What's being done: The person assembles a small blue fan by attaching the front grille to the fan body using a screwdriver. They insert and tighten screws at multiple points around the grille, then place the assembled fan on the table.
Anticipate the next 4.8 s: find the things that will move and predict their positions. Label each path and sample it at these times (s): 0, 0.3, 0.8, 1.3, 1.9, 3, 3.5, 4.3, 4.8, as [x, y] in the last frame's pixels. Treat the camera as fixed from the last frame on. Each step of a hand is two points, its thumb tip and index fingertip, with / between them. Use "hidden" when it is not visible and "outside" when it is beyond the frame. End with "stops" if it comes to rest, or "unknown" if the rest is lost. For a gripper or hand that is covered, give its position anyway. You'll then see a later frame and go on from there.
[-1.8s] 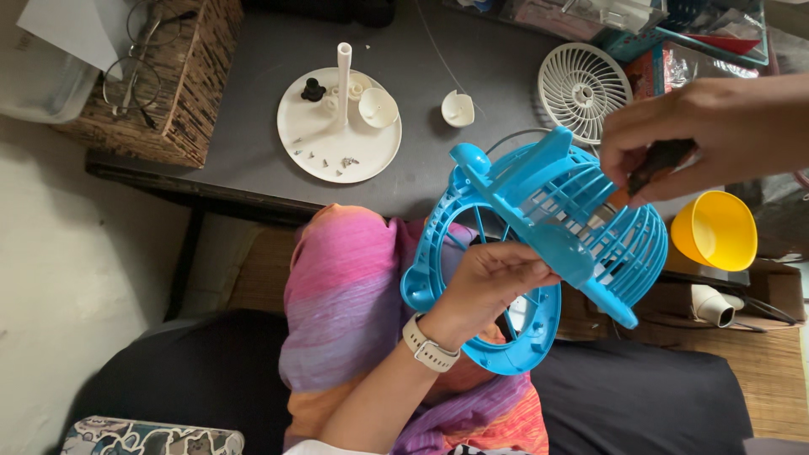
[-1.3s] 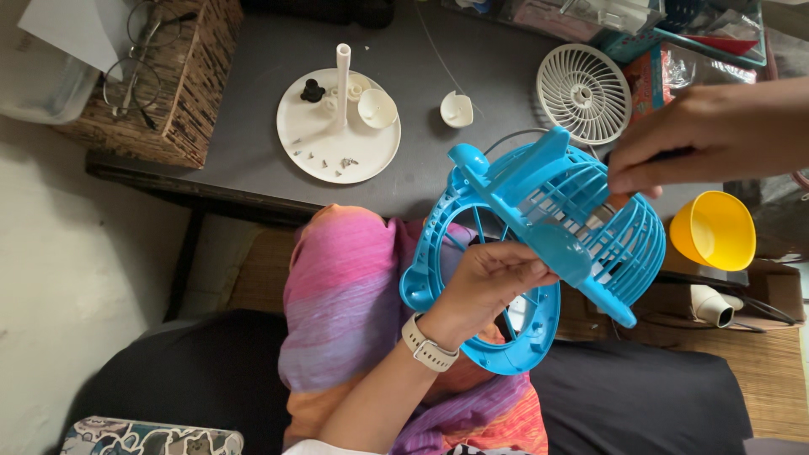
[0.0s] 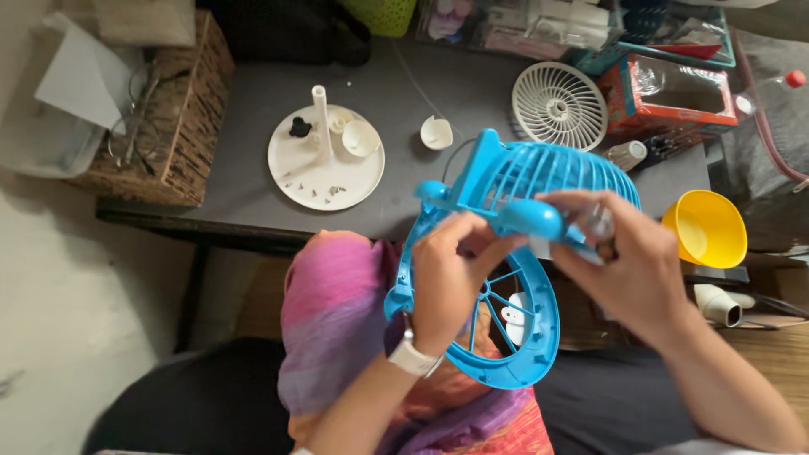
blue fan body with blades: [544, 202] [556, 187] [513, 150] [506, 152] [498, 190] [514, 185] [505, 179] [500, 178] [504, 173]
blue spoked front grille: [483, 293] [483, 293] [451, 316] [581, 379] hidden [512, 34] stops
orange and black screwdriver: [599, 230] [658, 136] [548, 332] [735, 424] hidden [581, 108] [501, 133] [546, 129] [488, 160]
left hand: [511, 249]/[489, 245] [571, 181]/[578, 126] [494, 87]/[488, 55] [478, 88]/[467, 73] [419, 160]/[415, 146] [411, 180]/[429, 174] [409, 177]/[426, 173] stops
right hand: [547, 242]/[554, 198] [590, 177]/[615, 143] [520, 343]/[522, 329] [687, 425]/[700, 417] unknown

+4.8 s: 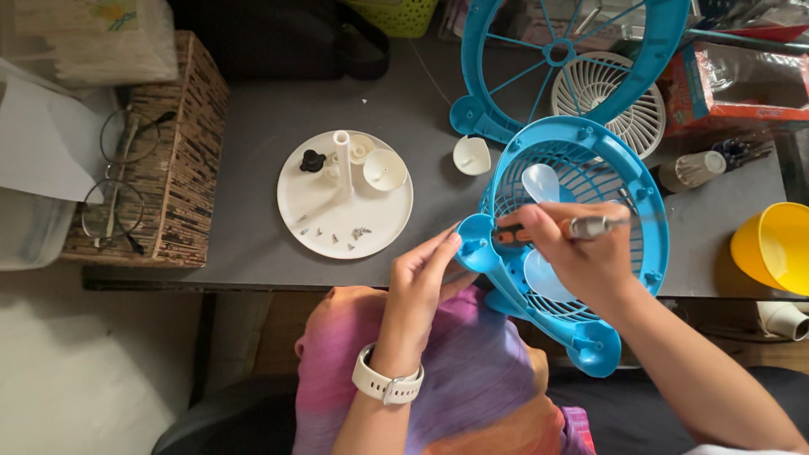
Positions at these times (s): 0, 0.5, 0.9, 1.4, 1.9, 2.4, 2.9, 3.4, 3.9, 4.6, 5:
blue fan body with blades: [571, 227] [573, 225] [578, 223] [565, 228] [573, 221] [573, 221] [575, 226] [564, 231] [550, 241] [546, 236] [664, 368]
blue spoked front grille: [562, 51] [562, 51] [562, 51] [562, 51] [562, 51] [562, 51] [562, 51] [562, 51] [562, 51] [567, 20] [796, 280]
orange and black screwdriver: [562, 229] [535, 231] [545, 213] [654, 216] [752, 255] [795, 303] [768, 366] [686, 305] [702, 241] [711, 13] outside
left hand: [453, 239]/[470, 225] [451, 241]/[467, 225] [455, 240]/[472, 228] [453, 249]/[467, 238] [381, 237]/[378, 235] [382, 208]/[385, 196] [486, 211]/[472, 205] [531, 304]/[515, 308] [466, 258]/[435, 228] [456, 237]/[438, 211] [490, 284]/[543, 243]
right hand: [522, 207]/[508, 208] [488, 219]/[487, 225] [516, 196]/[504, 216] [683, 173]/[618, 217] [767, 216]/[683, 254] [794, 271]/[725, 294] [755, 344]/[723, 360] [651, 300]/[654, 281] [659, 244]/[661, 226] [680, 22]/[698, 33] outside

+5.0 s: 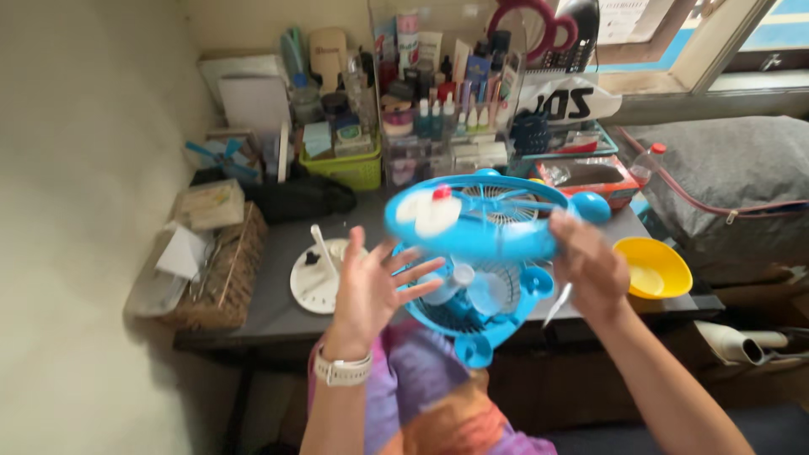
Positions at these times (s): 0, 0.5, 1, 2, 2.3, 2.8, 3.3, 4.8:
blue spoked front grille: [487, 217] [516, 283] [482, 352] [476, 373] [475, 391] [471, 422] stops
orange and black screwdriver: [565, 291] [588, 431] [603, 298] [588, 321] [579, 329] [586, 352] [536, 387] [497, 385]
left hand: [368, 244]/[406, 237] [431, 333]/[433, 280] [384, 323]/[399, 318] [374, 333]/[388, 329] [427, 349]/[431, 323] [425, 390]/[443, 362] [435, 375]/[443, 364] [435, 375]/[441, 359]
right hand: [560, 241]/[558, 238] [567, 377]/[575, 372] [573, 300]/[554, 305] [562, 315]/[544, 321] [552, 330]/[552, 342] [605, 349]/[591, 351] [546, 395]/[572, 378] [531, 403]/[529, 390]

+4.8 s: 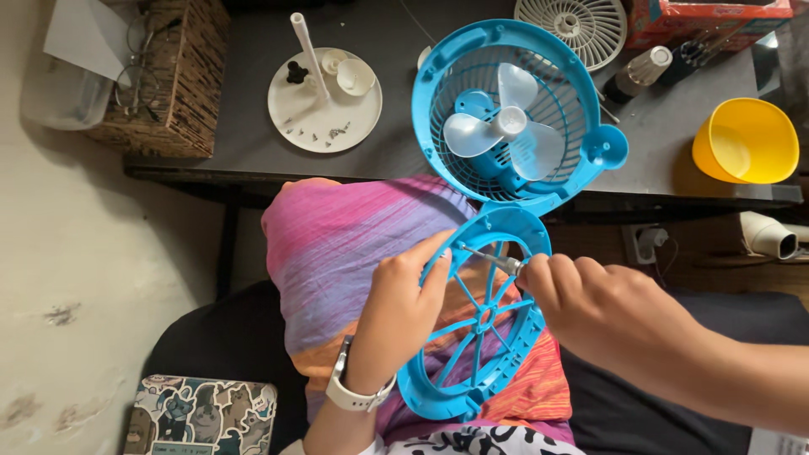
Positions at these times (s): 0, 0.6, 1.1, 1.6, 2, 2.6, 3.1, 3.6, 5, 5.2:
blue spoked front grille: [480, 313] [491, 321] [482, 326] stops
orange and black screwdriver: [518, 268] [536, 280] [519, 271] [523, 275] [523, 278] [521, 286] [518, 287] [525, 291] [528, 304] [531, 293]
small metal screw: [460, 245] hidden hidden hidden [465, 256] [463, 260] [464, 266] [463, 263] [469, 270] [466, 270]
left hand: [446, 253]/[455, 232] [462, 271]/[466, 247] [454, 296]/[435, 267] [459, 294]/[442, 262] [450, 271]/[455, 242] [445, 276]/[449, 244] [448, 283]/[450, 250] [447, 280]/[448, 246] [449, 288]/[452, 250] [448, 290]/[450, 250]
right hand: [557, 294]/[559, 280] [543, 278]/[556, 309] [551, 300]/[537, 272] [535, 305]/[541, 284] [529, 292]/[542, 290] [538, 320]/[542, 300] [553, 295]/[547, 282] [548, 326]/[551, 298] [539, 323]/[548, 307] [548, 321]/[554, 299]

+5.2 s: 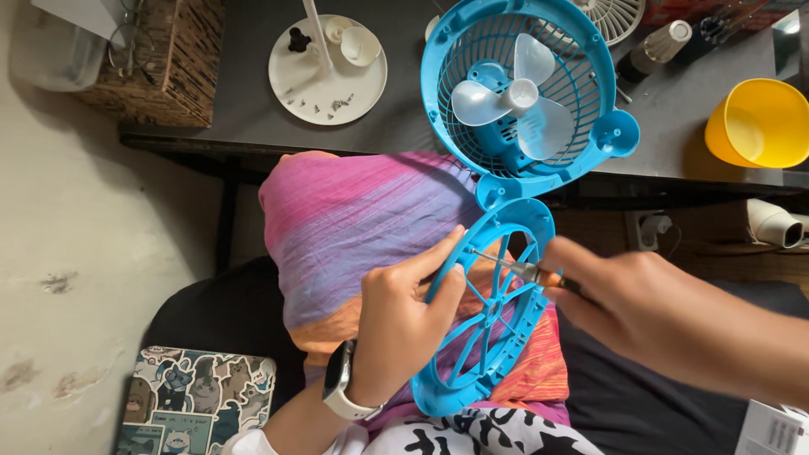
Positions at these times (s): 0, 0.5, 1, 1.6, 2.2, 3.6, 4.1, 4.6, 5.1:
blue spoked front grille: [489, 306] [492, 306] [492, 307] [494, 306] [492, 306] [492, 309] [492, 308] [476, 318] [472, 318]
orange and black screwdriver: [538, 274] [537, 272] [537, 274] [535, 278] [537, 269] [547, 275] [542, 276] [510, 250] [468, 261]
left hand: [453, 268]/[456, 227] [457, 266]/[459, 228] [464, 271]/[467, 233] [463, 269]/[467, 230] [457, 269]/[460, 227] [459, 269]/[462, 229] [456, 268]/[458, 230] [444, 268]/[447, 230] [437, 267]/[443, 230]
right hand: [555, 302]/[562, 280] [570, 310]/[545, 253] [559, 303]/[563, 287] [553, 296]/[566, 292] [561, 302]/[563, 256] [558, 298]/[549, 262] [570, 297]/[563, 288] [490, 268]/[505, 256] [473, 259]/[474, 247]

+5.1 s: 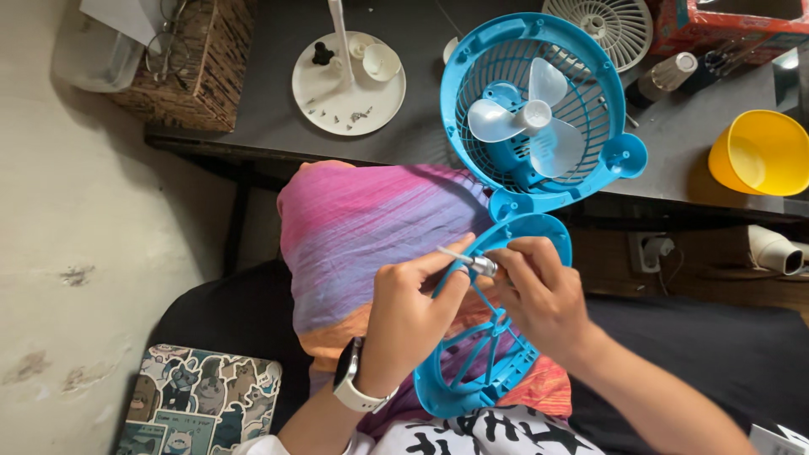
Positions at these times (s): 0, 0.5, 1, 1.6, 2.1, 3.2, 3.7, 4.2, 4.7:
blue spoked front grille: [493, 320] [496, 314] [496, 311] [533, 300] [555, 280] [525, 282] [514, 290] [500, 297] [502, 291]
orange and black screwdriver: [488, 267] [572, 302] [573, 295] [600, 271] [642, 235] [583, 216] [549, 210] [556, 184] [611, 184]
small metal screw: hidden hidden hidden [524, 235] [574, 205] hidden hidden [485, 210] hidden
left hand: [460, 269]/[466, 235] [472, 279]/[479, 242] [474, 274]/[481, 239] [500, 275]/[512, 217] [538, 220]/[560, 187] [490, 212]/[501, 183] [477, 217]/[490, 192] [476, 233]/[474, 198] [407, 117]/[406, 116]
right hand: [492, 265]/[495, 253] [576, 321]/[584, 295] [577, 316]/[578, 284] [602, 268]/[601, 294] [635, 250]/[644, 244] [562, 233]/[591, 227] [510, 216]/[526, 202] [500, 215]/[540, 207] [546, 199]/[581, 204]

